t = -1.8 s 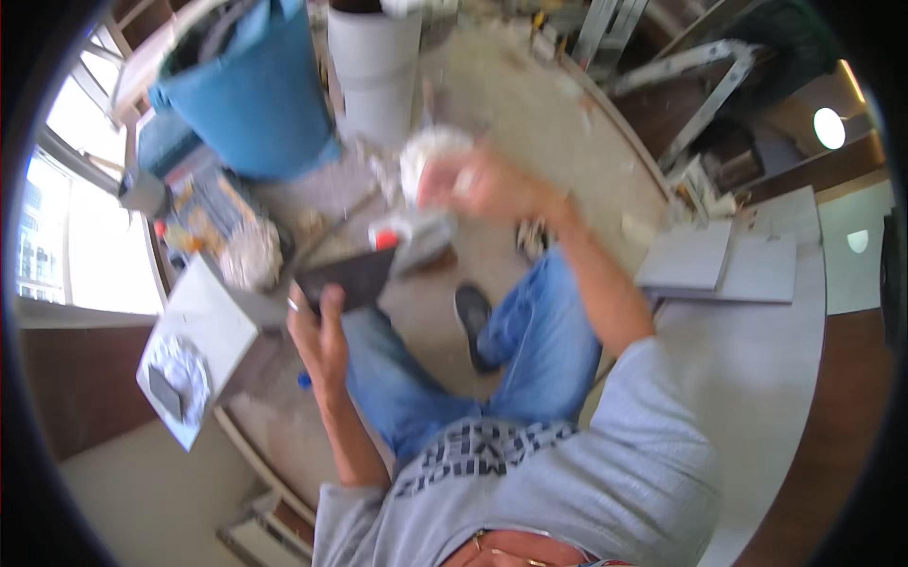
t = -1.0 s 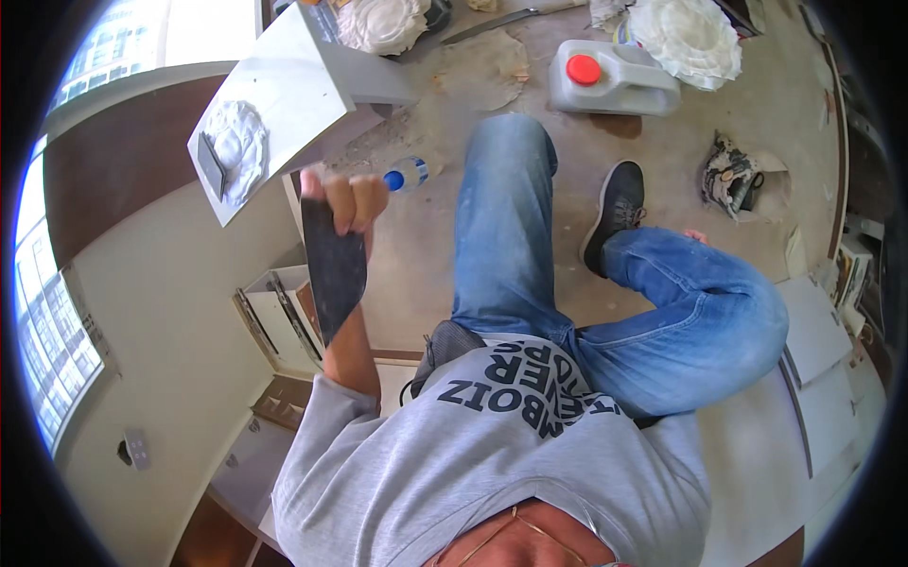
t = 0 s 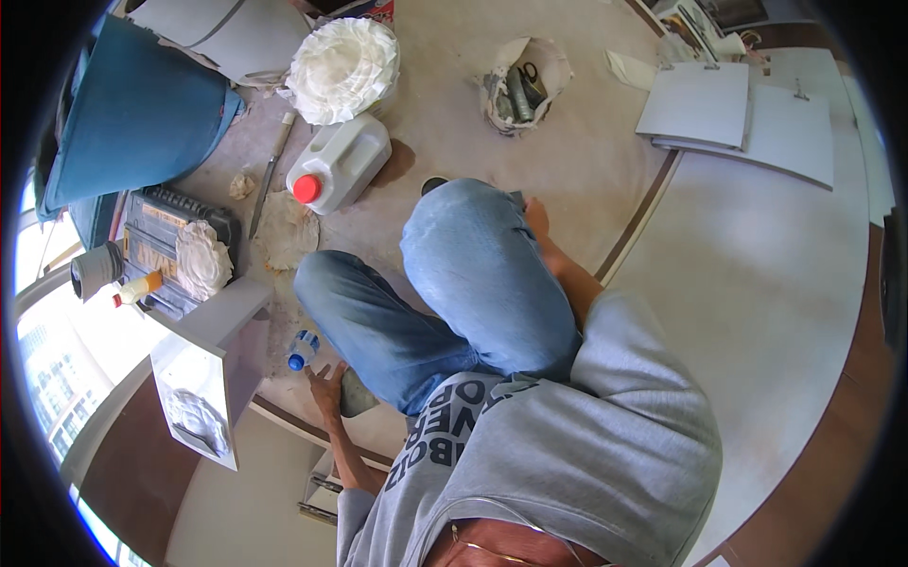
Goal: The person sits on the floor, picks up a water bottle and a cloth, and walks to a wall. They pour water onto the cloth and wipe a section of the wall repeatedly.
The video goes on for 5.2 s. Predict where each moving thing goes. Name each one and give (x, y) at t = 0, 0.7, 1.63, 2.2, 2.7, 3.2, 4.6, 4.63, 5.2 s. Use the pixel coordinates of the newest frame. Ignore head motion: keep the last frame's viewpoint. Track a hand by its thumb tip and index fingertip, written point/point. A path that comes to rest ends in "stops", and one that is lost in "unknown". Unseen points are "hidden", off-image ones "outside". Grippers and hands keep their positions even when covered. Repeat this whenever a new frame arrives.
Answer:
dark flat scraper sheet: (355, 395) (351, 369) (346, 360) (348, 357) (344, 349) (338, 380) hidden hidden hidden
clear water bottle with blue cap: (304, 349) (303, 348) (295, 347) (299, 341) (295, 336) (274, 354) hidden hidden hidden
round white cloth rag: (343, 69) (343, 69) (343, 69) (340, 75) (573, 133) (542, 155) outside outside outside
beige printed tool bag: (522, 85) (522, 85) (522, 85) (522, 85) (522, 85) (518, 94) outside outside outside
putty knife with cream handle: (516, 200) (559, 82) hidden hidden hidden hidden hidden hidden hidden
left hand: (344, 364)/(304, 362) (328, 338)/(297, 341) (319, 337)/(310, 339) (323, 334)/(313, 335) (320, 328)/(305, 328) (307, 355)/(290, 352) unknown
right hand: (509, 212)/(523, 203) (580, 74)/(577, 73) (485, 73)/(492, 62) (368, 59)/(383, 40) (593, 79)/(579, 100) (544, 129)/(547, 137) outside outside outside

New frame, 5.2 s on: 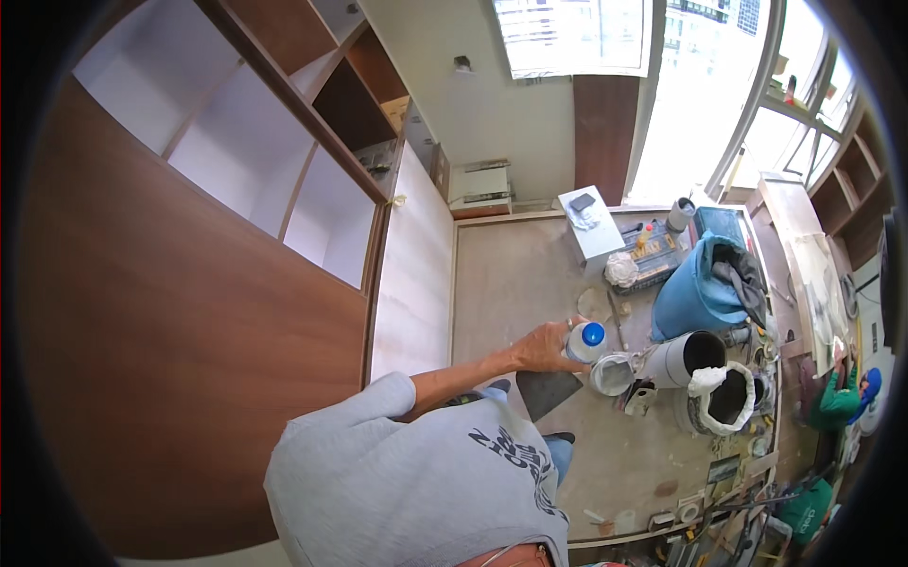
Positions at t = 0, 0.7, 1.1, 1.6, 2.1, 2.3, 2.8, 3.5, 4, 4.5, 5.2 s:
dark flat scraper sheet: (545, 391) (606, 429) (672, 426) (744, 465) (795, 476) (809, 458) (827, 437) (854, 434) hidden hidden hidden
clear water bottle with blue cap: (586, 342) (645, 388) (709, 404) (771, 446) (816, 458) (827, 441) (840, 420) (865, 416) hidden hidden hidden
round white cloth rag: (566, 505) (581, 535) (561, 538) (561, 544) outside outside outside (789, 553) hidden hidden (810, 497)
beige printed tool bag: (598, 509) (627, 542) (592, 558) (588, 566) outside outside hidden hidden hidden hidden hidden
left hand: (587, 371)/(590, 331) (647, 406)/(659, 377) (703, 418)/(716, 397) (765, 457)/(776, 438) (809, 472)/(814, 458) (821, 457)/(826, 439) (838, 432)/(839, 414) (863, 424)/(866, 410) unknown
right hand: (592, 474)/(583, 469) (593, 553)/(592, 543) (565, 556)/(562, 544) (580, 558)/(579, 544) outside outside outside unknown

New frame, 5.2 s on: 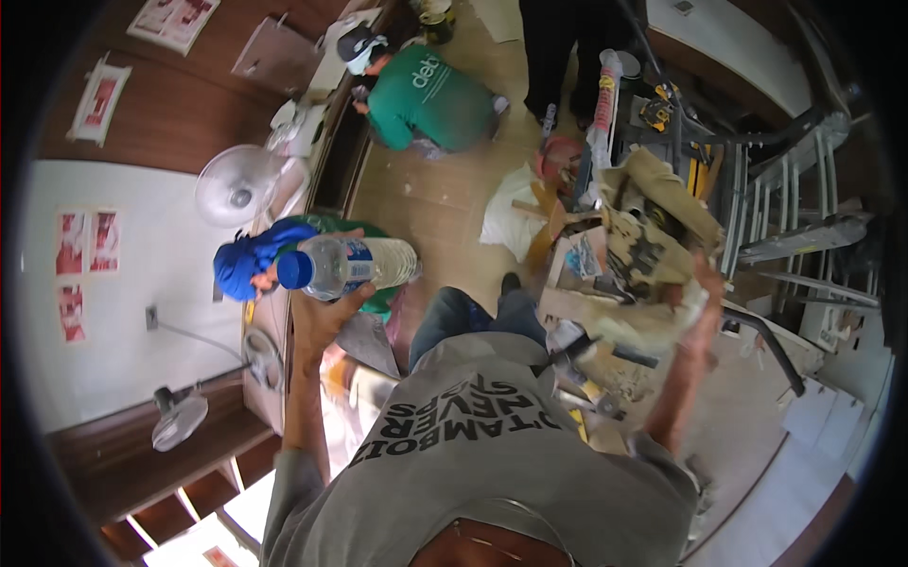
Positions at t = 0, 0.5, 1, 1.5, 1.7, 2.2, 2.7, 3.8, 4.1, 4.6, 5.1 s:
dark flat scraper sheet: (365, 342) (429, 189) (381, 89) (391, 25) (396, 6) outside outside outside outside outside outside
clear water bottle with blue cap: (349, 265) (446, 133) (398, 52) outside outside outside outside outside outside outside outside
round white cloth rag: (645, 323) (625, 340) (540, 194) (480, 52) (472, 17) outside outside outside outside outside outside
beige printed tool bag: (653, 234) (638, 230) (537, 103) outside outside outside outside outside outside outside outside
left hand: (372, 288)/(341, 237) (456, 156)/(452, 125) (403, 63)/(401, 47) (400, 4)/outside outside outside outside outside outside outside outside
right hand: (676, 280)/(685, 263) (700, 289)/(680, 295) (613, 144)/(595, 156) (507, 12)/(504, 26) outside outside outside outside outside outside outside

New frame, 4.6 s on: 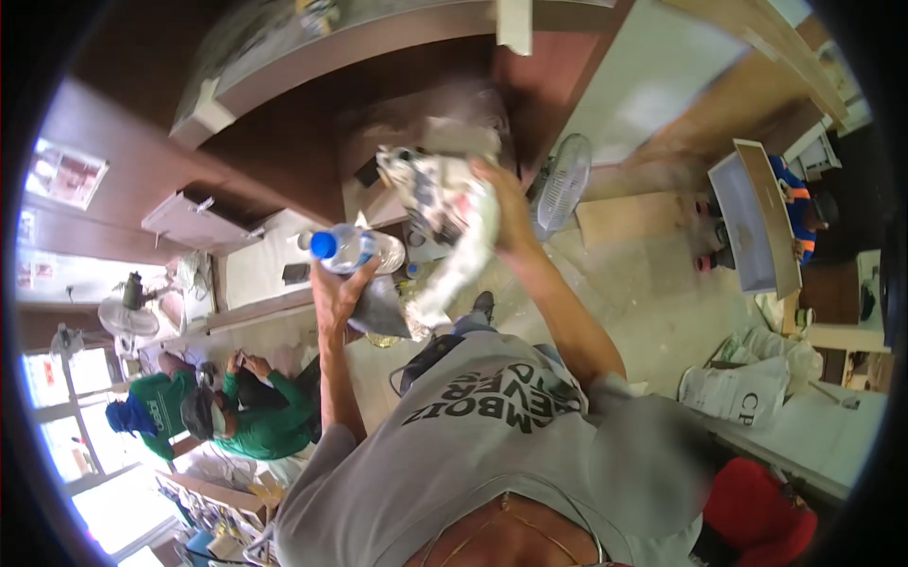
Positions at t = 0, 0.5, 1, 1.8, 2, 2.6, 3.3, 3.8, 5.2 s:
dark flat scraper sheet: (379, 308) (428, 317) (447, 338) (606, 274) (634, 242) (676, 169) (725, 152) (749, 153) (729, 114)
clear water bottle with blue cap: (355, 249) (374, 261) (399, 295) (623, 217) (650, 193) (679, 126) (723, 118) (748, 122) (720, 84)
round white cloth rag: (457, 266) (414, 142) (422, 227) (642, 258) (658, 264) (688, 207) (736, 176) (763, 174) (790, 15)
beige printed tool bag: (437, 181) (406, 108) (401, 151) (449, 176) stops
left hand: (375, 261)/(354, 237) (414, 272)/(361, 258) (427, 297)/(393, 283) (633, 233)/(622, 201) (658, 210)/(647, 183) (690, 141)/(678, 121) (731, 129)/(718, 112) (756, 131)/(741, 113) (729, 91)/(714, 79)
right hand: (475, 161)/(462, 173) (416, 145)/(416, 153) (418, 194)/(416, 201) (664, 242)/(652, 241) (683, 250)/(671, 250) (695, 179)/(686, 180) (745, 162)/(740, 163) (770, 153)/(765, 153) unknown

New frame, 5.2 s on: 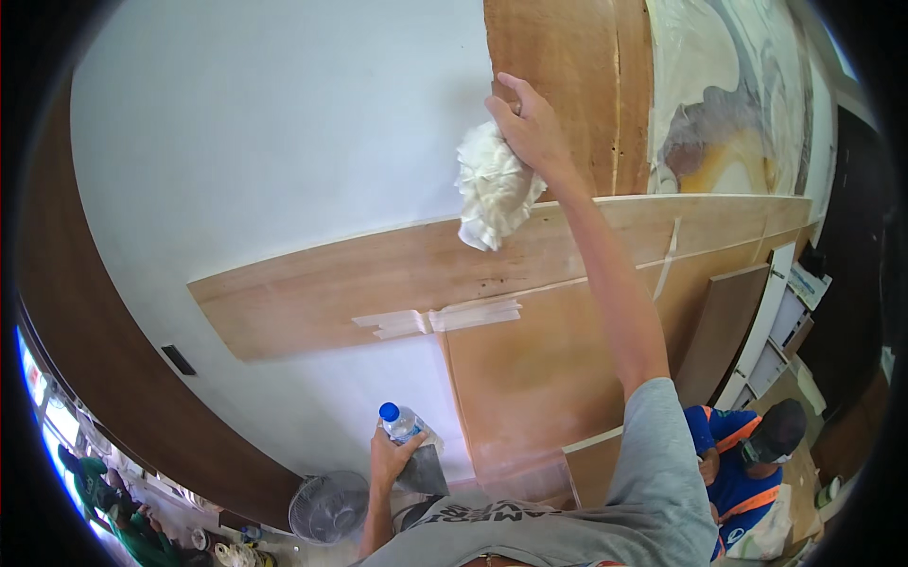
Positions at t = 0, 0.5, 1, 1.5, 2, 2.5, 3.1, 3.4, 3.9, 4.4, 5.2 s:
dark flat scraper sheet: (421, 471) (428, 456) (431, 463) (431, 492) (433, 542) (450, 556) (445, 542) (428, 532) (429, 513) (434, 518) (436, 517)
clear water bottle with blue cap: (406, 427) (416, 412) (420, 419) (418, 443) (403, 502) (415, 519) (411, 504) (392, 496) (391, 474) (396, 478) (401, 476)
round white cloth rag: (495, 184) (460, 191) (469, 223) (516, 432) (531, 511) (531, 543) (522, 534) (501, 522) (497, 498) (496, 500) (501, 507)
left hand: (423, 434)/(402, 420) (432, 422)/(412, 407) (437, 426)/(415, 410) (438, 453)/(413, 435) (425, 507)/(406, 498) (435, 522)/(412, 510) (426, 507)/(407, 499) (411, 496)/(391, 488) (417, 479)/(398, 471) (424, 484)/(406, 474) (421, 484)/(408, 478)
right hand: (492, 103)/(505, 81) (463, 108)/(492, 83) (473, 136)/(472, 114) (506, 362)/(494, 356) (517, 455)/(503, 450) (513, 492)/(497, 482) (496, 486)/(481, 481) (470, 474)/(456, 466) (468, 455)/(454, 450) (468, 461)/(453, 457) (474, 470)/(459, 464)

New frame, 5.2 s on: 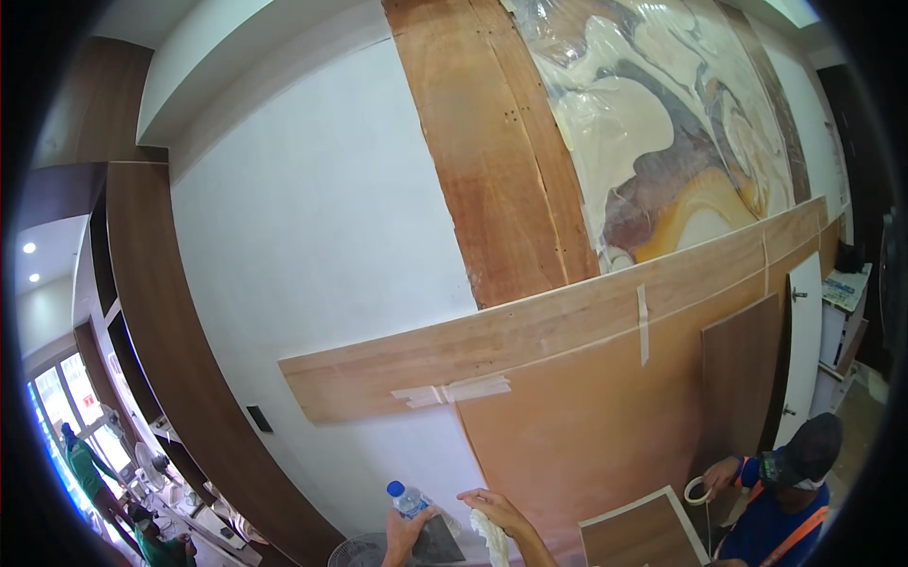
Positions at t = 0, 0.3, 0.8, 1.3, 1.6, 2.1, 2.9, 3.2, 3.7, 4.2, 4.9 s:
dark flat scraper sheet: (437, 541) (442, 544) (447, 548) (451, 550) (441, 553) (374, 565) (305, 551) (288, 547) (256, 554) outside (189, 524)
clear water bottle with blue cap: (414, 503) (422, 506) (428, 512) (427, 516) (402, 521) (332, 545) outside outside outside outside (176, 538)
round white cloth rag: (490, 537) (498, 542) (509, 550) (513, 563) outside outside (348, 563) (331, 553) (297, 561) outside (209, 540)
left hand: (428, 511)/(421, 507) (439, 511)/(428, 507) (444, 515)/(431, 510) (437, 518)/(426, 515) (423, 521)/(402, 520) (347, 541)/(328, 545) outside outside outside/(242, 566) outside (184, 540)/(179, 534)
right hand: (466, 500)/(459, 499) (475, 500)/(467, 500) (487, 503)/(478, 503) (484, 524)/(477, 525) (473, 551)/(465, 550) (400, 563)/outside (316, 539)/(327, 544) (296, 533)/(306, 538) (263, 542)/(271, 546) (213, 559)/(216, 564) (202, 516)/(204, 520)

